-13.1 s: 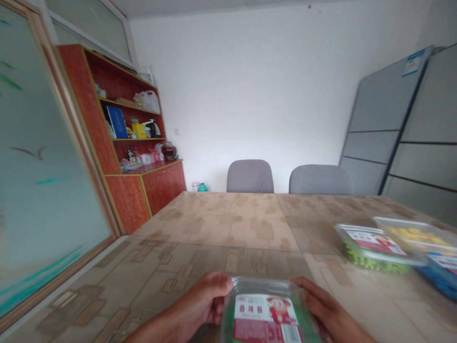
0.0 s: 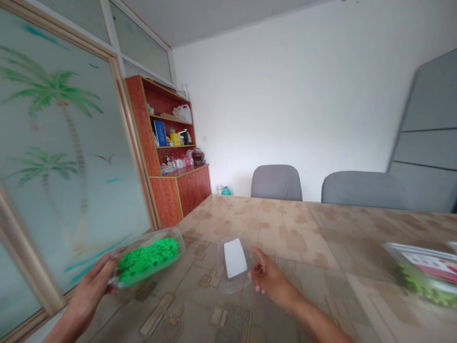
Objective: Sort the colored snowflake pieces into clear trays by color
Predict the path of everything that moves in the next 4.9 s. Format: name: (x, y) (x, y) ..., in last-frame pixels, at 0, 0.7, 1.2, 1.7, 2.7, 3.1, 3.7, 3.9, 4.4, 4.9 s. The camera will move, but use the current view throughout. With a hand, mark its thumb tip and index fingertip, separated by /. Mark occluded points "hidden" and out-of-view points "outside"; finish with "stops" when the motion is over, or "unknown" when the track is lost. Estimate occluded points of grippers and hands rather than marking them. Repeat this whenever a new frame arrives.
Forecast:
clear plastic tray for green pieces: (160, 260) (188, 247) (250, 257) (263, 260) (199, 257) (190, 254) (202, 254) (204, 242) (223, 218) (230, 220)
clear lid with red and white label: (235, 261) (205, 293) (208, 293) (178, 267) (174, 263) (171, 261) stops
bunch of green snowflake pieces: (161, 260) (187, 248) (250, 259) (262, 263) (193, 253) (197, 255) (221, 274) stops
right hand: (248, 275)/(247, 251) (230, 289)/(227, 274) (275, 244)/(267, 252) (284, 249)/(279, 253) (289, 279)/(280, 276) (289, 282)/(281, 282) (289, 285)/(282, 287) (289, 283)/(283, 284) (259, 282)/(250, 269) (255, 262)/(252, 245)

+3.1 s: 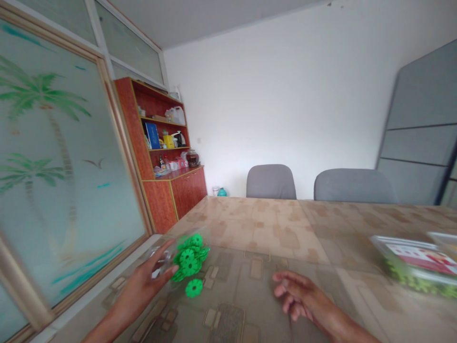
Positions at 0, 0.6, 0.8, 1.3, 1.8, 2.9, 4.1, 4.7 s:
clear plastic tray for green pieces: (179, 257) (189, 256) (191, 244) (215, 219) (220, 221) stops
bunch of green snowflake pieces: (190, 258) (212, 276) stops
clear tray of lime pieces: (417, 268) (417, 268) (417, 268) (417, 268) (417, 268) (423, 267) (311, 338) outside
clear lid with red and white label: (418, 256) (418, 256) (418, 256) (418, 256) (418, 256) (427, 254) (313, 328) (320, 334)
left hand: (176, 264)/(175, 242) (176, 284)/(180, 251) (177, 267)/(177, 237) (206, 216)/(206, 216) (216, 226)/(217, 220) (283, 293)/(297, 279) outside/(274, 281) (264, 298)/(272, 277)
right hand: (281, 279)/(274, 281) (281, 283)/(275, 285) (281, 280)/(276, 282) (252, 282)/(244, 270) (249, 262)/(246, 245) (391, 264)/(380, 250) (306, 303)/(300, 317) (272, 286)/(289, 296)

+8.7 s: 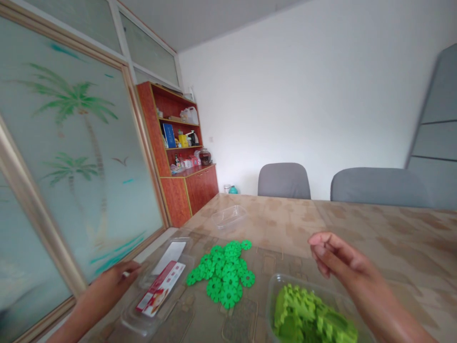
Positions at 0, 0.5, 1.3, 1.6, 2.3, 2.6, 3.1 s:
clear lid with red and white label: (169, 257) (169, 243) (175, 252) stops
clear tray of lime pieces: (313, 314) (313, 314) (313, 314) (313, 314) (317, 316) (292, 302) (216, 237)
left hand: (142, 270)/(143, 272) (160, 238)/(159, 234) (174, 274)/(180, 258) (161, 293)/(172, 269) (245, 292)/(253, 287) (249, 287)/(259, 269) (196, 237)/(194, 221)
right hand: (315, 242)/(313, 249) (310, 249)/(306, 255) (320, 253)/(320, 260) (329, 262)/(328, 268) (336, 293)/(340, 320) (315, 283)/(323, 310) (311, 282)/(306, 290)

